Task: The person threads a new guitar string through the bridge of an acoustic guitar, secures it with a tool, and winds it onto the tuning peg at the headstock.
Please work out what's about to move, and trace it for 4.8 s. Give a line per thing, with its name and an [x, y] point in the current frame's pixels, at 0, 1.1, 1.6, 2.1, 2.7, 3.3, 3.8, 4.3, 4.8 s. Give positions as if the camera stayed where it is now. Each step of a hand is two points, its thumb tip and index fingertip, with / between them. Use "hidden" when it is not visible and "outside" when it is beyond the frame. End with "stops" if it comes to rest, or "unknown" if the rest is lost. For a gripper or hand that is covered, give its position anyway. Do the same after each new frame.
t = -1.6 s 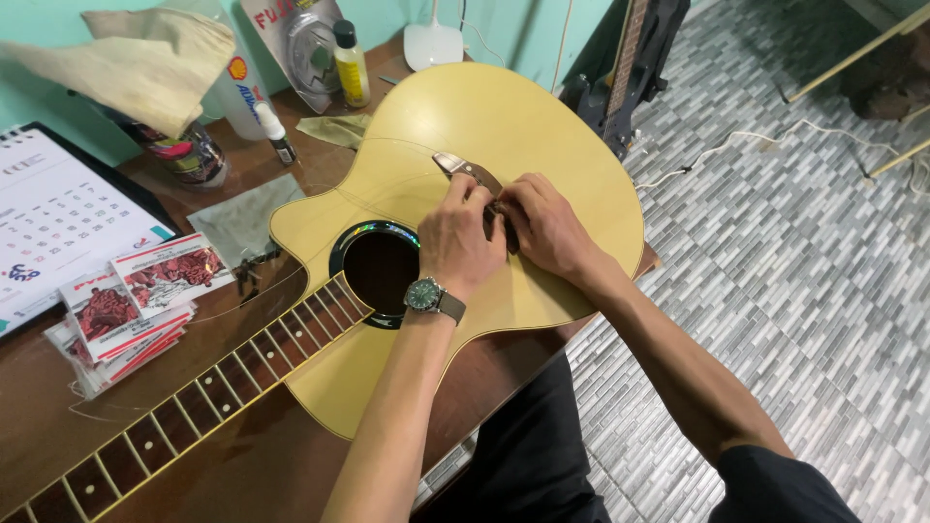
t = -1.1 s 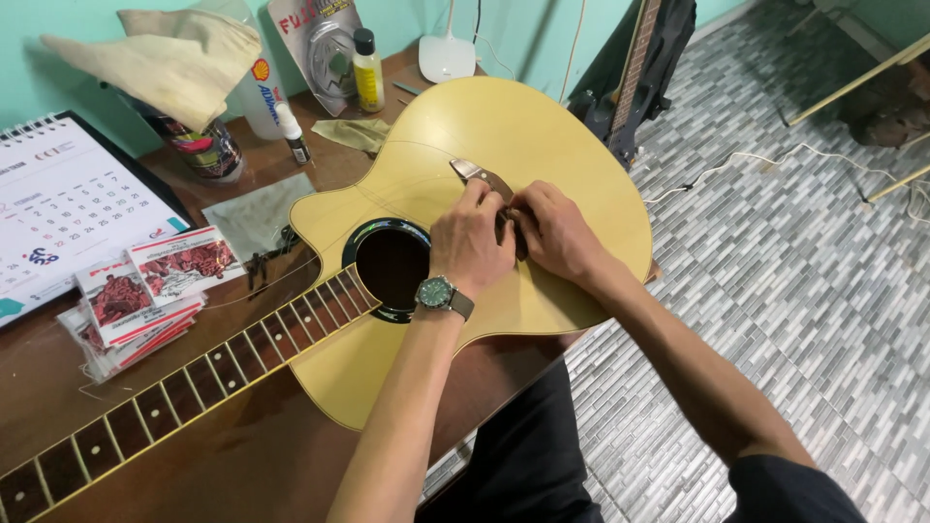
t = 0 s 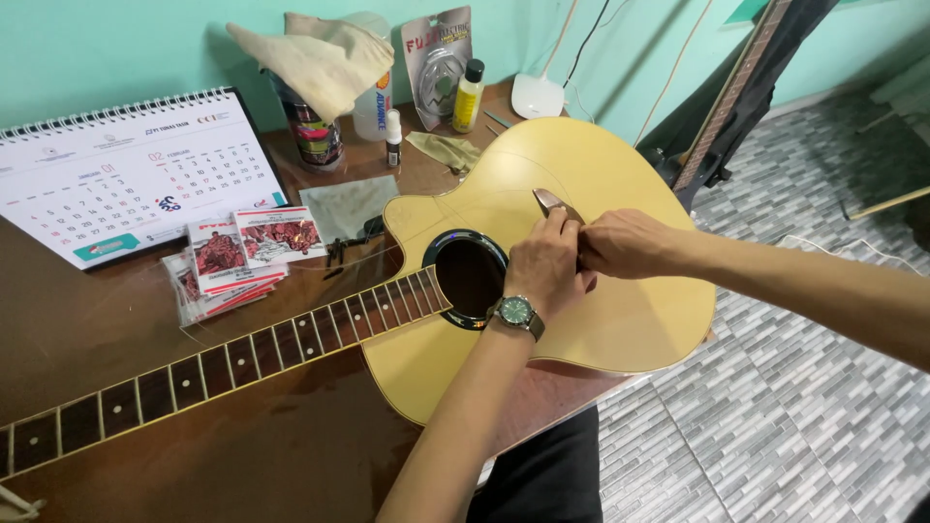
right hand: [582, 258]/[604, 253] [577, 253]/[602, 253] [578, 246]/[606, 257] [576, 251]/[605, 253] [596, 245]/[605, 246] [604, 247]/[600, 250] [588, 261]/[600, 252] stops

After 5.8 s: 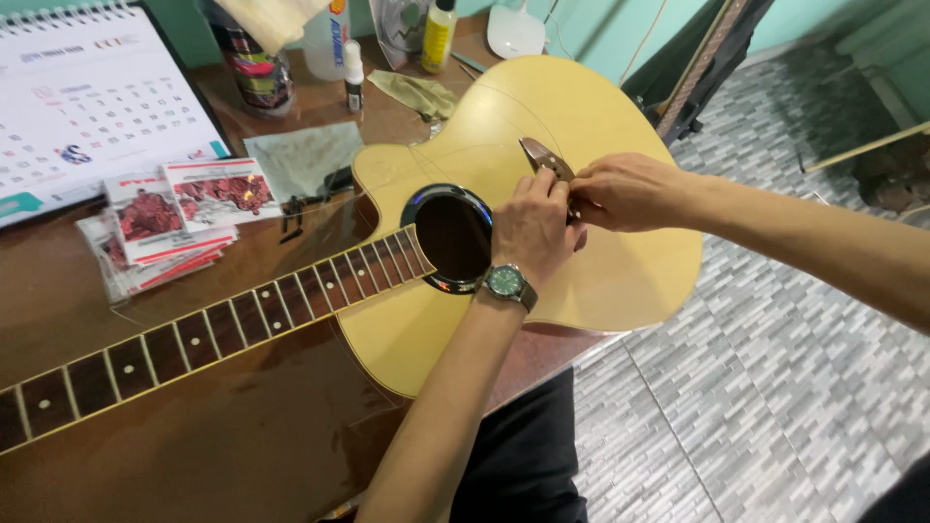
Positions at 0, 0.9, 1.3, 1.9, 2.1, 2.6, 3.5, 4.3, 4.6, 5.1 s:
small green-handled screwdriver: [468, 73] [468, 73] [468, 73] [468, 73] [468, 73] [472, 76] [541, 22] [579, 226] [571, 225] [550, 232]
thin steel guitar string: [439, 169] [438, 170] hidden hidden hidden hidden hidden [452, 206] [449, 208] [439, 216]
left hand: [581, 229]/[562, 203] [578, 228]/[563, 202] [581, 225]/[565, 197] [599, 195]/[597, 203] [582, 201]/[585, 199] [577, 213]/[578, 198] [578, 212]/[580, 204] [557, 212]/[555, 217] [553, 218]/[555, 218] [530, 219]/[544, 217]
right hand: [579, 210]/[585, 201] [579, 212]/[591, 204] [590, 213]/[597, 202] [596, 212]/[591, 194] [593, 200]/[587, 186] [483, 76]/[485, 51] [560, 41]/[560, 31] [574, 239]/[567, 247] [569, 233]/[564, 235] [561, 220]/[557, 229]

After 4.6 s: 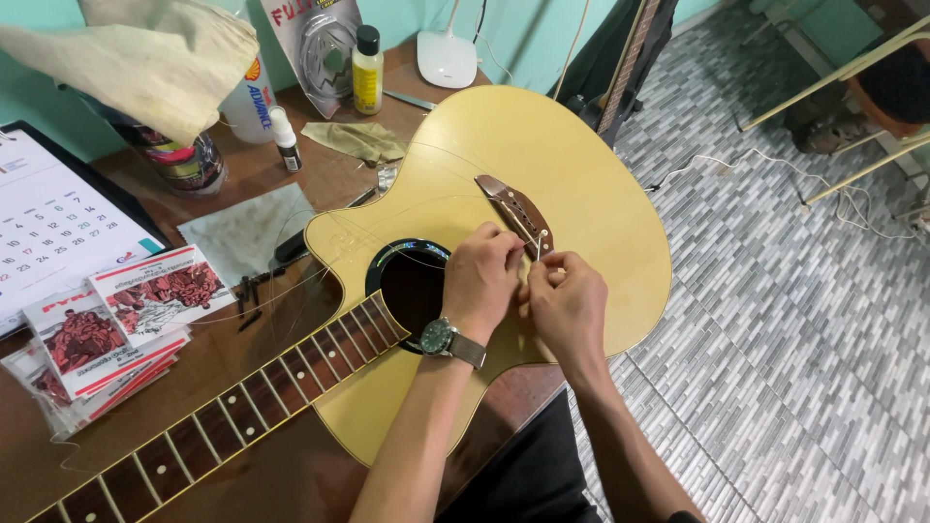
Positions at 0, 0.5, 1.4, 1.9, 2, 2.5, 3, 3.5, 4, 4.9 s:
small green-handled screwdriver: [538, 261] [519, 267] [525, 259] [515, 265] [514, 264] [534, 250] [538, 251] [553, 222] hidden hidden
thin steel guitar string: [413, 259] [404, 268] [397, 271] [396, 271] [395, 271] [397, 273] [399, 277] [402, 272] [403, 272] [413, 271]
left hand: [519, 250]/[521, 250] [496, 255]/[509, 251] [479, 262]/[494, 254] [484, 257]/[487, 260] [483, 259]/[490, 264] [484, 260]/[488, 258] [492, 274]/[502, 258] [500, 271]/[495, 271] [498, 269]/[494, 268] [477, 275]/[492, 260]
right hand: [537, 267]/[532, 268] [527, 250]/[524, 259] [513, 260]/[506, 257] [512, 257]/[507, 253] [507, 255]/[502, 252] [524, 252]/[517, 242] [530, 252]/[519, 246] [549, 225]/[536, 235] [447, 107]/[450, 93] [428, 128]/[436, 108]

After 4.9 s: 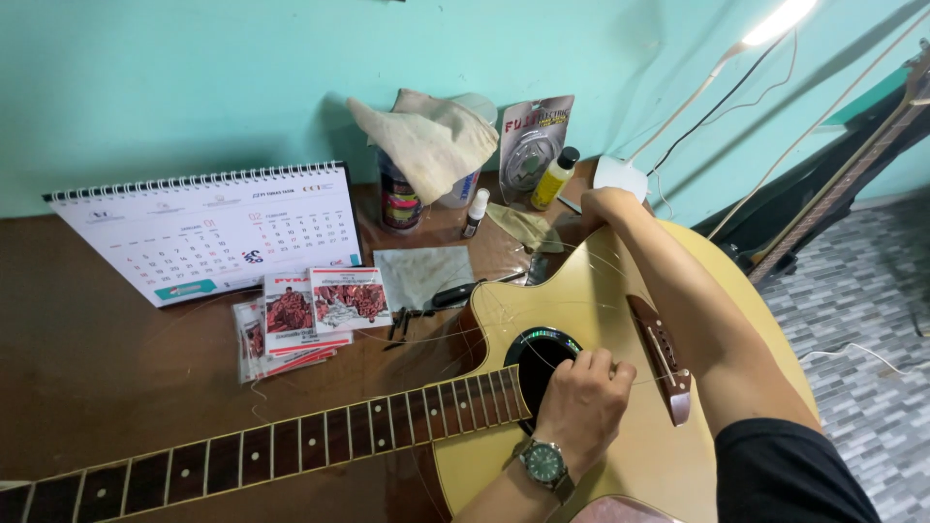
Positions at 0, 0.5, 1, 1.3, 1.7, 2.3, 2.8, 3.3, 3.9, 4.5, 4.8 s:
black-handled screwdriver: [462, 292] [462, 292] [433, 297] [460, 311] [584, 376] [707, 410] [675, 400] [671, 395] [659, 391] [648, 389] [650, 387]
small green-handled screwdriver: hidden hidden hidden hidden outside [737, 504] [733, 399] [702, 409] [688, 403] stops
thin steel guitar string: [538, 353] [541, 351] hidden hidden hidden [607, 314] stops
left hand: [600, 381]/[620, 373] [610, 382]/[618, 384] [568, 404]/[578, 369] [579, 397]/[574, 364] [494, 318]/[557, 321] [681, 420]/[644, 406] [639, 409]/[611, 398] [636, 405]/[612, 393] [628, 400]/[609, 384] [614, 398]/[615, 371] [615, 396]/[617, 367]
right hand: [585, 233]/[596, 219] [485, 223]/[469, 235] [451, 321]/[464, 287] [422, 270]/[432, 273] [554, 479]/[535, 433] [694, 463]/[706, 457] [742, 419]/[723, 400] [705, 418]/[702, 405] [688, 415]/[686, 407] stops

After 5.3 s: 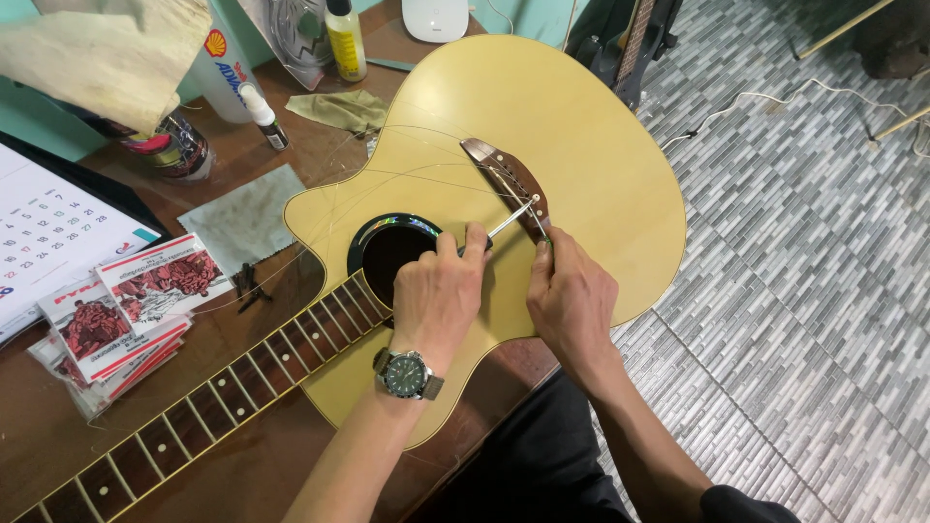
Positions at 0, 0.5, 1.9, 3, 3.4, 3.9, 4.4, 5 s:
left hand: [487, 255]/[472, 225] [478, 248]/[475, 215] [482, 241]/[481, 208] stops
right hand: [543, 245]/[542, 232] [553, 238]/[549, 241] [525, 231]/[540, 233] [533, 238]/[530, 220] [534, 237]/[530, 220] [526, 235]/[525, 218] stops

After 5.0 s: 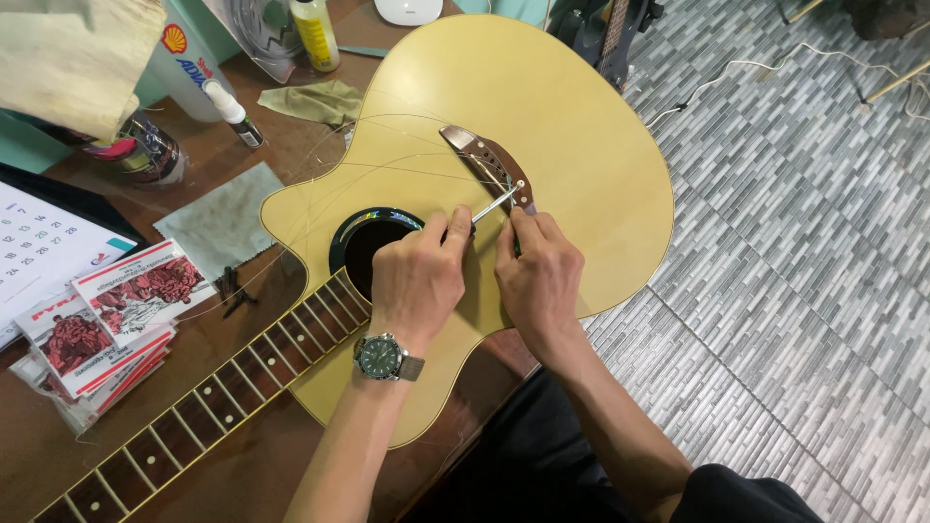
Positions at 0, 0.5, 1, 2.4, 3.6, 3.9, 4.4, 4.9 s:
left hand: [465, 235]/[464, 206] [458, 236]/[461, 208] [445, 244]/[461, 214] [460, 232]/[459, 205] stops
right hand: [509, 220]/[507, 208] [510, 221]/[508, 210] [510, 221]/[508, 211] [519, 235]/[521, 229] [519, 230]/[518, 222] [517, 230]/[517, 223] [520, 232]/[514, 232] [518, 233]/[513, 241]

